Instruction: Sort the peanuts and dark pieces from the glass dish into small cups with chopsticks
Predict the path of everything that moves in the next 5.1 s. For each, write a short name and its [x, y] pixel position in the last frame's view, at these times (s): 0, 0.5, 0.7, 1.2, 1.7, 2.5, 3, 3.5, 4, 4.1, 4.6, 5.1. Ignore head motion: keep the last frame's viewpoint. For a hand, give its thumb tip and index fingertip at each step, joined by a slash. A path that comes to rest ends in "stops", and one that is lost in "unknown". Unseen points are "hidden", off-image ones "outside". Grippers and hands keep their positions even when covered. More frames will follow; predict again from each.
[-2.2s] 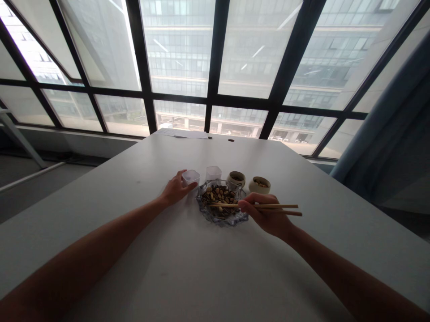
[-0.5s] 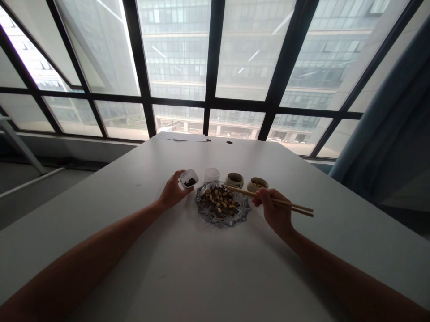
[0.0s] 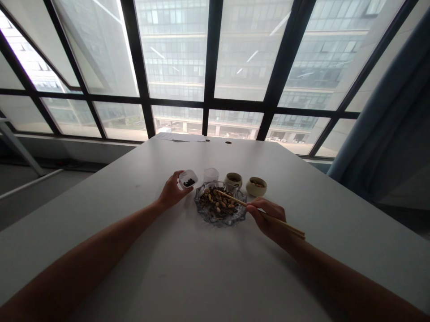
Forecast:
pair of wooden chopsticks: [259, 213] [261, 201] [245, 193] [243, 178] [250, 189] [256, 186] [251, 199] [267, 207] [265, 209] [264, 209] [265, 207] [266, 204]
right hand: [248, 207]/[247, 211] [254, 192]/[251, 200] [231, 190]/[231, 195] [232, 169]/[230, 181] [240, 179]/[243, 194] [240, 175]/[248, 193] [238, 190]/[241, 203] [256, 197]/[253, 209] [253, 199]/[252, 212] [250, 200]/[251, 213] [252, 199]/[252, 210] [255, 195]/[252, 206]

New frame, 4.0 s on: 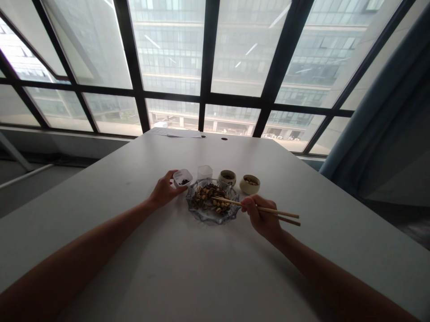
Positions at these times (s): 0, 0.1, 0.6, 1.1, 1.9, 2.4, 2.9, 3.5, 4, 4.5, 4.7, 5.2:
pair of wooden chopsticks: [256, 207] [255, 208] [257, 206] [257, 203] [255, 195] [260, 196] [256, 215] [226, 191] [243, 180] [246, 194] [258, 183] [243, 190]
right hand: [245, 198]/[243, 210] [242, 200]/[243, 212] [244, 198]/[244, 209] [247, 194]/[244, 204] [262, 183]/[250, 193] [265, 184]/[252, 192] [244, 219]/[241, 214] [208, 195]/[209, 193] [231, 171]/[231, 184] [232, 184]/[237, 200] [243, 170]/[247, 190] [231, 182]/[233, 195]

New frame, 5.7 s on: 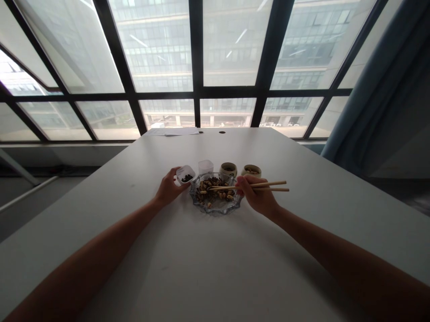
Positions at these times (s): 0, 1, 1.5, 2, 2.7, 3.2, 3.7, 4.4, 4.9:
pair of wooden chopsticks: [249, 187] [242, 193] [244, 187] [242, 188] [247, 181] [249, 181] [257, 179] [249, 192] [248, 188]
right hand: [238, 177]/[238, 191] [229, 187]/[232, 200] [234, 178]/[234, 190] [231, 181]/[232, 191] [246, 171]/[241, 181] [249, 169]/[245, 179] [252, 168]/[247, 178] [238, 188]/[239, 194] [238, 182]/[240, 193]

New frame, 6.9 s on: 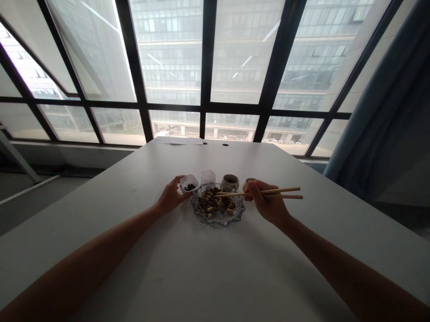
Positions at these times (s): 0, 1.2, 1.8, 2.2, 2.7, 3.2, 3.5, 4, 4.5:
pair of wooden chopsticks: [259, 193] [253, 193] [248, 202] [249, 200] [250, 201] [253, 192] [254, 208] [263, 188] [243, 183]
clear plastic cup with dark pieces: [189, 184] [188, 184] [188, 184] [188, 184] [188, 184] [187, 183] [182, 183] stops
left hand: [192, 192]/[186, 177] [191, 192]/[187, 177] [191, 192]/[186, 177] [191, 192]/[186, 177] [191, 192]/[187, 177] [191, 191]/[185, 176] [186, 187]/[175, 175] [213, 180]/[211, 165] [216, 181]/[218, 161]
right hand: [248, 183]/[246, 196] [248, 182]/[244, 192] [236, 198]/[237, 205] [239, 193]/[238, 202] [240, 194]/[239, 203] [256, 178]/[250, 190] [246, 200]/[242, 207] [267, 176]/[255, 185] [235, 179]/[234, 184]

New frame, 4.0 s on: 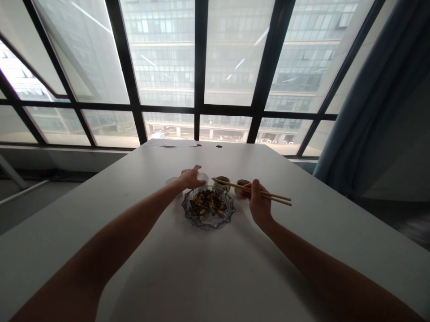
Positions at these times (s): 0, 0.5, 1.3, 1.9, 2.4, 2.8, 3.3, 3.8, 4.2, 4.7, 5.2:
pair of wooden chopsticks: [251, 190] [232, 185] [237, 193] [243, 195] [240, 203] [239, 204] [248, 184] [253, 197] [262, 183] [253, 184] [242, 191]
left hand: [206, 182]/[203, 168] [208, 183]/[210, 163] [180, 183]/[172, 172] [180, 191]/[170, 179] [180, 192]/[171, 179] [180, 192]/[171, 179] [179, 192]/[171, 179] stops
right hand: [255, 178]/[245, 187] [224, 181]/[224, 186] [227, 185]/[230, 199] [236, 184]/[232, 198] [224, 199]/[238, 210] [223, 199]/[234, 210] [249, 167]/[243, 183] [243, 187]/[242, 196] [258, 170]/[250, 181] [243, 176]/[243, 185] [231, 182]/[233, 194]

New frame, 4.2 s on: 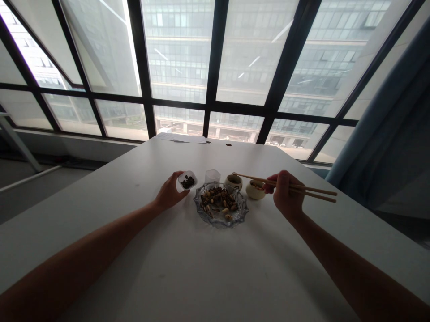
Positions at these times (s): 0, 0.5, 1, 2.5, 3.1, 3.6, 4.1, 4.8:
pair of wooden chopsticks: [284, 184] [272, 184] [260, 191] [247, 202] [250, 201] [248, 210] [249, 202] [249, 209]
right hand: [281, 169]/[269, 181] [262, 175]/[260, 185] [250, 180]/[249, 193] [236, 192]/[238, 207] [237, 192]/[240, 208] [231, 205]/[236, 217] [241, 192]/[242, 208] [237, 201]/[242, 216]

